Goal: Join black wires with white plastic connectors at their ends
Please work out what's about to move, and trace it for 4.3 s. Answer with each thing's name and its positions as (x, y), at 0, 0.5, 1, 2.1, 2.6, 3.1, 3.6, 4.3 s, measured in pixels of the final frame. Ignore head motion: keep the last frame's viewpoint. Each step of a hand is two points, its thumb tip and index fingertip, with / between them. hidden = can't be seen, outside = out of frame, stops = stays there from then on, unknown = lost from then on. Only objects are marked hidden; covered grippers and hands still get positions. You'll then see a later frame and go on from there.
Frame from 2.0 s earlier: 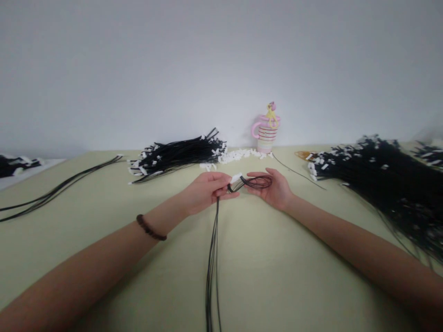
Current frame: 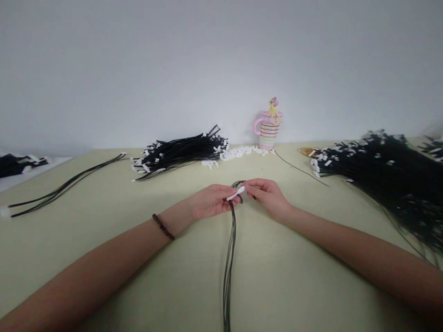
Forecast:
right hand: (245, 188)/(241, 186) (245, 188)/(241, 185) (239, 203)/(247, 216) (238, 209)/(243, 219) (233, 207)/(233, 215) (234, 211)/(234, 216) (238, 214)/(236, 214) (303, 152)/(294, 147)

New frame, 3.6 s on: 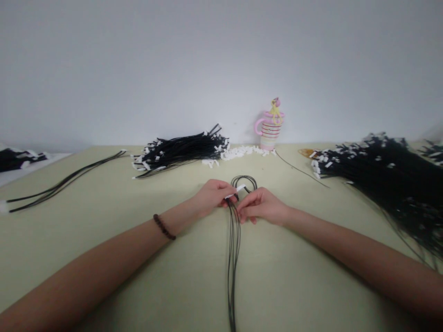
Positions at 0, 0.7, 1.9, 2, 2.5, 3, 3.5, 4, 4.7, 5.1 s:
black wire harness with white connectors: (234, 196) (234, 195) (233, 192) (233, 193) (234, 193) (237, 197) (239, 200) (219, 173) (238, 197) (234, 191)
left hand: (238, 191)/(238, 197) (238, 190)/(238, 196) (237, 187)/(237, 191) (236, 187)/(237, 191) (238, 188)/(238, 193) (240, 191)/(239, 198) (241, 196)/(242, 204) (225, 166)/(225, 171) (241, 194)/(241, 200) (238, 185)/(238, 192)
right hand: (239, 214)/(237, 213) (307, 152)/(298, 147) (250, 201)/(254, 212) (250, 201)/(255, 212) (249, 205)/(255, 214) (249, 205)/(255, 213) (246, 204)/(249, 211) (252, 199)/(247, 203) (269, 170)/(263, 173) (234, 213)/(237, 208)

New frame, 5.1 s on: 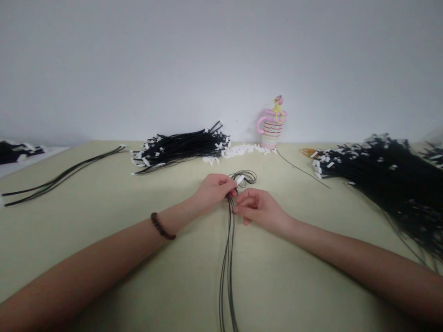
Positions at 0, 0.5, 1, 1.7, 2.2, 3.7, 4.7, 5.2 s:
black wire harness with white connectors: (235, 189) (231, 188) (230, 189) (228, 186) (228, 186) (224, 173) (233, 187) (235, 188)
left hand: (238, 184)/(238, 191) (235, 182)/(235, 187) (234, 184)/(234, 190) (230, 181)/(231, 185) (229, 181)/(231, 185) (228, 166)/(229, 170) (234, 181)/(235, 187) (236, 182)/(236, 189)
right hand: (234, 212)/(237, 207) (277, 162)/(270, 160) (276, 151)/(272, 151) (253, 198)/(255, 205) (253, 198)/(255, 205) (250, 194)/(245, 197) (237, 205)/(237, 206) (234, 201)/(235, 207)

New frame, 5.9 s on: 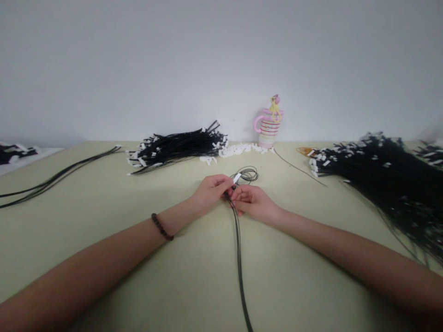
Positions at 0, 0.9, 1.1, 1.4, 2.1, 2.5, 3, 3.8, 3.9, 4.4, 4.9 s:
black wire harness with white connectors: (233, 188) (231, 186) (230, 185) (229, 184) (229, 184) (227, 183) (228, 184) (239, 197) (240, 197) (223, 169) (238, 192)
left hand: (234, 182)/(234, 190) (233, 181)/(234, 186) (232, 180)/(233, 184) (231, 179)/(232, 183) (230, 180)/(232, 184) (229, 179)/(231, 183) (230, 180)/(231, 184) (240, 195)/(241, 201) (240, 193)/(240, 200) (226, 161)/(227, 167) (240, 188)/(239, 194)
right hand: (232, 206)/(234, 201) (246, 196)/(242, 191) (275, 174)/(269, 174) (317, 117)/(298, 124) (250, 187)/(255, 195) (247, 201)/(250, 208) (247, 200)/(250, 207) (245, 204)/(248, 208) (245, 202)/(247, 207) (253, 197)/(250, 201) (266, 171)/(252, 170)

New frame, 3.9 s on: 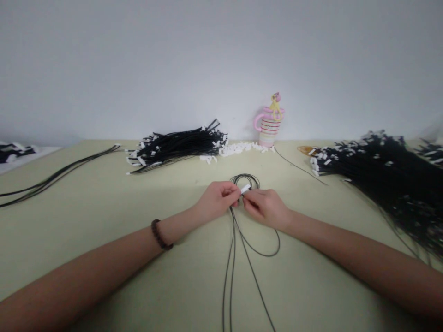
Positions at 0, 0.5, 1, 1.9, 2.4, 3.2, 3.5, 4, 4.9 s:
black wire harness with white connectors: (240, 196) (223, 168) (238, 191) (235, 190) (233, 185) (230, 183) (233, 186) (235, 190) (241, 193)
left hand: (241, 192)/(241, 199) (226, 160)/(227, 166) (241, 188)/(240, 193) (237, 184)/(236, 191) (235, 180)/(235, 184) (232, 179)/(233, 183) (234, 182)/(235, 186) (237, 184)/(237, 191) (242, 190)/(242, 199)
right hand: (246, 202)/(248, 207) (253, 197)/(250, 200) (266, 170)/(253, 169) (231, 206)/(233, 212) (246, 203)/(238, 193) (265, 167)/(264, 174) (250, 195)/(252, 204) (250, 196)/(252, 205) (247, 200)/(250, 206)

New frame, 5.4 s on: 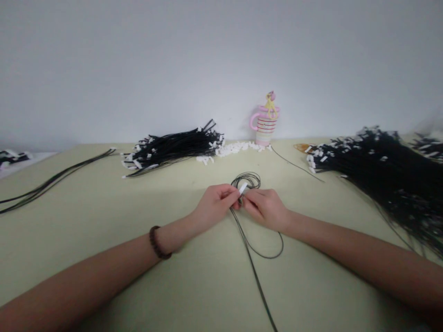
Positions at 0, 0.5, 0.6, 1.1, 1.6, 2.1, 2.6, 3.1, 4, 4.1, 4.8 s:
black wire harness with white connectors: (240, 195) (222, 170) (221, 169) (243, 190) (235, 189) (234, 188) (232, 186) (227, 183) (232, 187) stops
left hand: (241, 193)/(240, 204) (220, 163)/(223, 169) (221, 162)/(223, 170) (241, 189)/(239, 197) (236, 187)/(234, 196) (234, 185)/(234, 194) (232, 183)/(234, 188) (228, 180)/(230, 184) (230, 184)/(232, 188) stops
right hand: (244, 202)/(245, 206) (243, 189)/(240, 192) (243, 188)/(240, 189) (264, 171)/(258, 166) (234, 205)/(242, 215) (234, 207)/(237, 215) (240, 215)/(241, 214) (288, 165)/(277, 157) (244, 197)/(244, 204) stops

